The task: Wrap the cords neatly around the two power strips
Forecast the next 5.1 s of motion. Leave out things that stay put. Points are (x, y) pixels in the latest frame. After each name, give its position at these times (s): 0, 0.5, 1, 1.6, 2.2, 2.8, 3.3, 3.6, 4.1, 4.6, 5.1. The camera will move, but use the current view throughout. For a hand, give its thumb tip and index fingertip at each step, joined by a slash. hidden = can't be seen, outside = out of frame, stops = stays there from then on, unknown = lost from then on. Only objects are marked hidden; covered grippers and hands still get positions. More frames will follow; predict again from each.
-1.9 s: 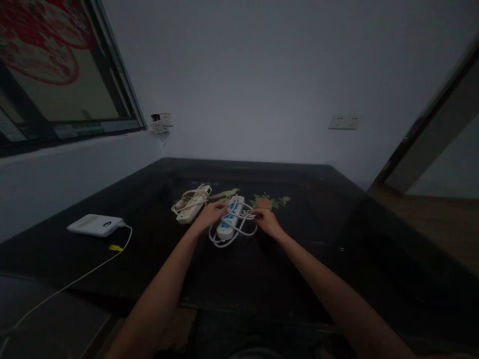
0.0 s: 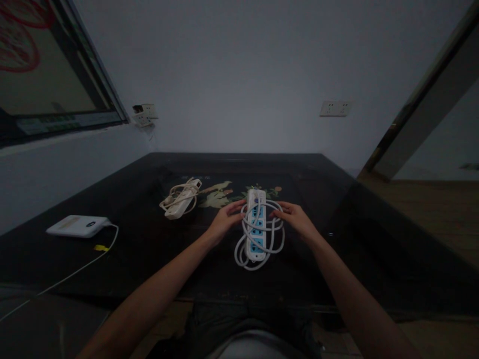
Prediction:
white power strip with blue sockets and cord: (256, 226) (252, 226) (251, 225) (254, 224) (252, 226) (254, 225) (259, 214) (257, 216) (258, 226) (253, 227) (252, 227)
left hand: (248, 215)/(247, 202) (238, 209)/(240, 203) (233, 207)/(228, 194) (231, 202)/(231, 192) (241, 209)/(240, 193) (243, 212)/(245, 198) (312, 244)/(302, 225) (306, 240)/(305, 223) (284, 217)/(286, 217) (275, 229)/(282, 219) (268, 214)/(270, 212)
right hand: (272, 213)/(269, 205) (270, 213)/(267, 209) (269, 211)/(266, 205) (271, 212)/(268, 211) (271, 211)/(270, 216) (292, 199)/(287, 203) (315, 260)/(311, 254) (344, 260)/(338, 257) (342, 247)/(337, 246) (301, 224)/(301, 229) (279, 216)/(282, 225)

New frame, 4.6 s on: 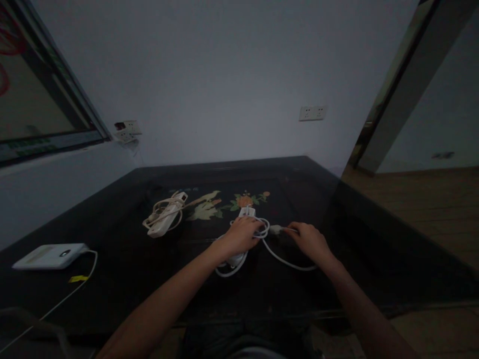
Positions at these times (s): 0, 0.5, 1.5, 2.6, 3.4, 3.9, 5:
left hand: (260, 237)/(267, 225) (252, 222)/(255, 219) (252, 221)/(253, 214) (252, 221)/(255, 216) (219, 193)/(217, 187) (184, 185)/(182, 182) (35, 195)/(39, 195)
right hand: (286, 229)/(287, 233) (264, 223)/(268, 231) (260, 223)/(264, 223) (262, 228)/(259, 223) (264, 230)/(262, 225) stops

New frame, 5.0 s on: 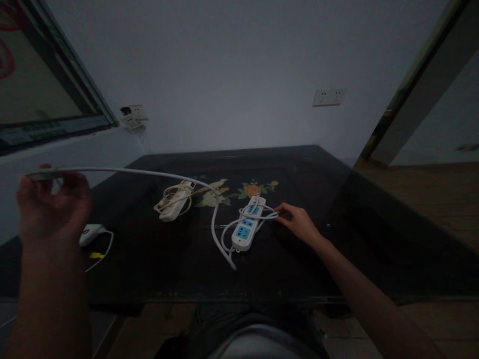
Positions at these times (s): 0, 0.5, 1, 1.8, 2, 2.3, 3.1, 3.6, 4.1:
white power strip with blue sockets and cord: (248, 222) (248, 223) (250, 223) (250, 222) (250, 223) (249, 224) (255, 224) (257, 227) (259, 229)
left hand: (51, 174)/(55, 174) (126, 166)/(128, 164) (217, 178)/(221, 175) (229, 202)/(237, 198) (230, 203)/(235, 197) (231, 235)/(221, 239) (209, 257)/(212, 257) (211, 247)/(217, 245) (211, 249)/(218, 247)
right hand: (276, 218)/(273, 213) (276, 218)/(272, 213) (277, 218)/(272, 215) (277, 218)/(271, 215) (277, 220)/(270, 215) (288, 219)/(274, 208) (250, 251)/(245, 248) (261, 262)/(250, 249) (282, 262)/(275, 253)

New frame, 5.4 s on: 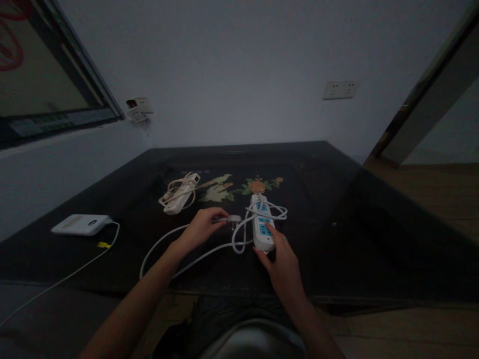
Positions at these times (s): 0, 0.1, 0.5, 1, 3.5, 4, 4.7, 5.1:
white power strip with blue sockets and cord: (262, 221) (261, 222) (257, 220) (255, 223) (249, 231) (252, 232) (254, 232) (255, 235)
left hand: (226, 220)/(229, 218) (230, 228)/(233, 226) (247, 241)/(248, 235) (237, 223)/(242, 218) (243, 261)/(262, 251) (249, 276)/(267, 261) (263, 236)/(267, 229) (265, 224)/(270, 223)

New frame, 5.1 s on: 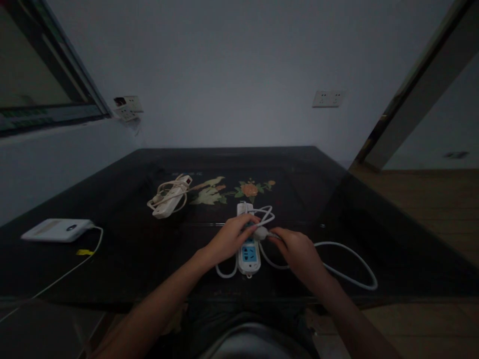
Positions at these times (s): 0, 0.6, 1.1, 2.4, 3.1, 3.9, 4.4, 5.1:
white power strip with blue sockets and cord: (248, 238) (250, 238) (250, 239) (263, 238) (262, 238) (263, 238) (262, 237) (266, 235)
left hand: (257, 227)/(262, 225) (261, 226)/(265, 213) (260, 229)/(266, 219) (119, 178)/(107, 169) (247, 182)/(248, 171) (264, 210)/(260, 206) (268, 220)/(262, 216) (230, 197)/(239, 190)
right hand: (271, 238)/(267, 238) (270, 228)/(269, 228) (270, 228)/(269, 221) (290, 241)/(288, 239) (289, 244)/(286, 241) (288, 246)/(279, 242) (249, 262)/(259, 232) (269, 258)/(264, 233)

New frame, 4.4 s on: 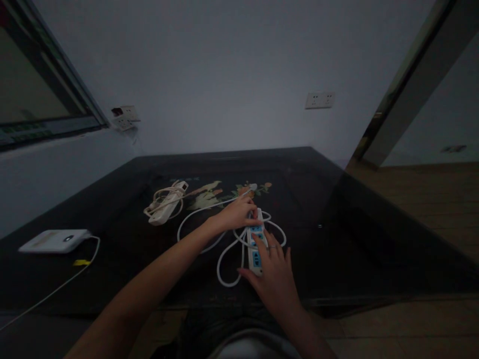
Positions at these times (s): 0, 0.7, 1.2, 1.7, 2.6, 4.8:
white power strip with blue sockets and cord: (257, 240) (261, 239) (263, 241) (271, 238) (272, 230) (270, 239)
left hand: (262, 223)/(256, 220) (225, 201)/(234, 194) (239, 224)/(250, 210) (250, 222)/(260, 209) (220, 226)/(227, 232) unknown
right hand: (244, 266)/(253, 236) (263, 261)/(258, 236) (269, 265)/(263, 241) (278, 267)/(273, 244) (279, 252)/(275, 232) (237, 223)/(230, 224)

